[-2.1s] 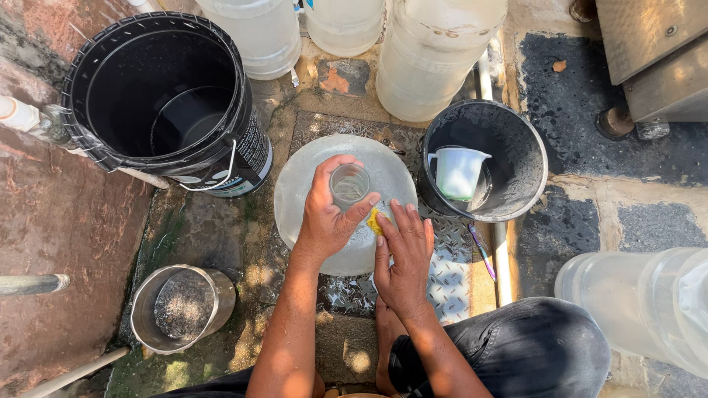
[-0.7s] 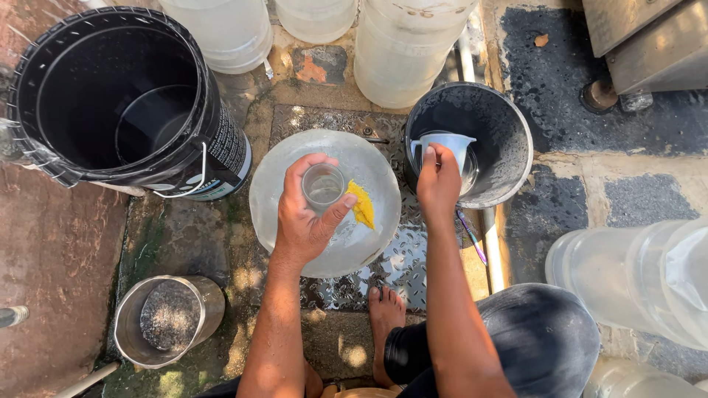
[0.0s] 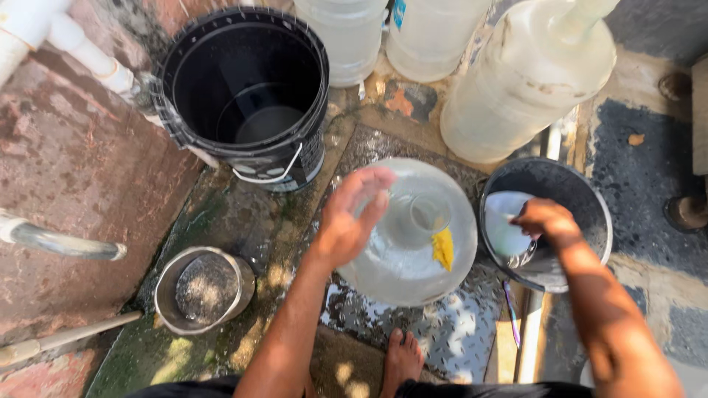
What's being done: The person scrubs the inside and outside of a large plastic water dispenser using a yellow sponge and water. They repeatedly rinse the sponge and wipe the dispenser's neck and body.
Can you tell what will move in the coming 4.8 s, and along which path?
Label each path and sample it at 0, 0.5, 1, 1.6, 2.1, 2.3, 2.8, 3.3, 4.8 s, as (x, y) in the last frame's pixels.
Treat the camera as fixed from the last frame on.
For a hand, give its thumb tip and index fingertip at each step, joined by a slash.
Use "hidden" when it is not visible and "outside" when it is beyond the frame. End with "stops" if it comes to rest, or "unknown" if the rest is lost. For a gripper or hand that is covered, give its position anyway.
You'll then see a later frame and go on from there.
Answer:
large clear plastic water jug: (405, 231) (405, 231) (405, 231) (405, 231) (405, 231) (405, 231) (405, 231) (405, 231) (414, 243)
yellow sponge: (442, 249) (442, 249) (442, 249) (442, 249) (442, 249) (442, 249) (442, 249) (442, 249) (456, 178)
white plastic mug with spout: (508, 222) (498, 76) (277, 73) (237, 110) (278, 129) (262, 94) (277, 79) (537, 317) hidden
small dark gray bucket: (544, 224) (544, 224) (544, 224) (544, 224) (544, 224) (544, 224) (521, 209) (529, 213) (529, 213)
left hand: (390, 201)/(387, 172) (409, 109)/(374, 61) (238, 49)/(217, 62) (264, 113)/(249, 89) (271, 128)/(257, 137) (244, 90)/(238, 106) (256, 145)/(264, 152) (476, 332)/(471, 322) (461, 226)/(449, 207)
right hand: (503, 219)/(519, 219) (508, 110)/(531, 96) (314, 139)/(317, 83) (474, 218)/(480, 183) (487, 228)/(489, 195) (505, 235)/(526, 209) (489, 257)/(488, 256) outside (459, 185)/(458, 155)

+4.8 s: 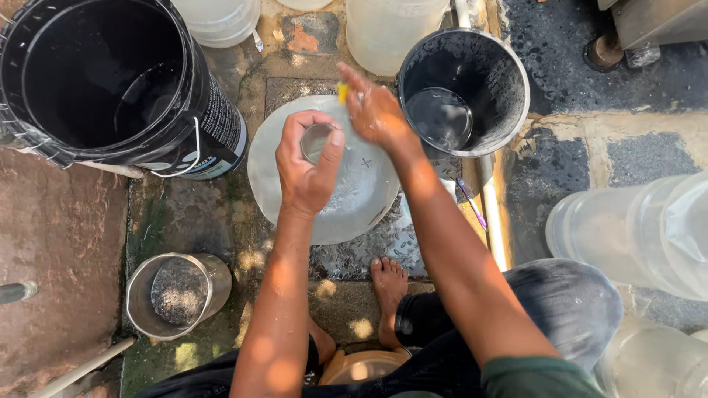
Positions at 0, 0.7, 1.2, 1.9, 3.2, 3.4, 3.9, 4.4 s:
large clear plastic water jug: (326, 171) (262, 237) (265, 243) (323, 203) (322, 201) (319, 203) (318, 197) (321, 195)
yellow sponge: (343, 93) (360, 142) (360, 163) hidden hidden hidden (303, 159) hidden
steel pot of gravel: (177, 294) (177, 294) (177, 294) (177, 294) (190, 313) (185, 324) (172, 326) (181, 337)
left hand: (341, 133)/(327, 121) (155, 239)/(116, 230) (110, 245)/(85, 242) (202, 261)/(196, 263) (220, 318)/(222, 311) (187, 347)/(195, 339) (174, 347)/(181, 324) (178, 352)/(185, 339)
right hand: (343, 98)/(335, 69) (359, 159)/(365, 155) (359, 162)/(363, 159) (293, 176)/(298, 154) (300, 177)/(303, 154) (300, 180)/(302, 156) (299, 175)/(303, 154) (301, 173)/(304, 151)

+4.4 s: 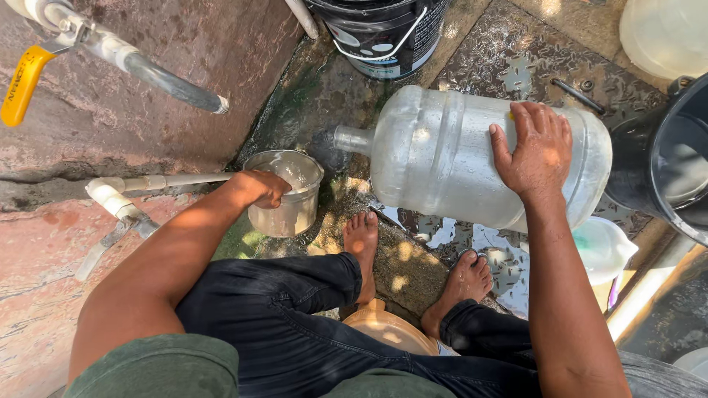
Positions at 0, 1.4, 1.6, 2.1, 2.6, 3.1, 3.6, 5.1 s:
large clear plastic water jug: (483, 159) (487, 158) (486, 159) (487, 158) (487, 158) (487, 159) (486, 159) (476, 147)
yellow sponge: hidden (514, 114) (514, 113) (516, 114) (515, 115) (515, 115) (516, 115) (606, 168)
steel pot of gravel: (283, 193) (285, 189) (284, 189) (284, 189) (283, 190) (285, 189) (285, 189) (286, 62)
left hand: (275, 203)/(283, 196) (273, 185)/(287, 180) (272, 185)/(287, 179) (274, 189)/(287, 177) (274, 187)/(288, 176) (274, 187)/(289, 174) (275, 186)/(288, 175) (331, 104)/(328, 97)
right hand: (494, 128)/(515, 105) (498, 126)/(519, 106) (498, 127)/(518, 105) (498, 127)/(518, 107) (499, 127)/(519, 105) (500, 127)/(518, 107) (500, 128)/(518, 107) (622, 176)/(616, 169)

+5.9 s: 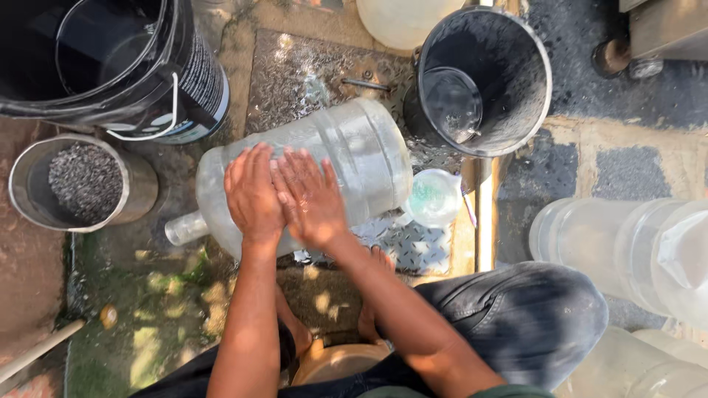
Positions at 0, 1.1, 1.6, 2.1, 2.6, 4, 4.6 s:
yellow sponge: hidden (330, 123) (262, 184) (417, 177) (429, 175) (264, 176) (262, 179)
left hand: (282, 160)/(273, 141) (269, 202)/(225, 198) (272, 236)/(244, 228) (272, 182)/(243, 168) (282, 174)/(260, 161) (280, 189)/(260, 171) (278, 190)/(262, 176)
right hand: (301, 180)/(298, 148) (316, 140)/(340, 101) (290, 191)/(279, 173) (421, 185)/(425, 183) (441, 166)/(437, 161) (291, 180)/(282, 153) (376, 133)/(386, 138)

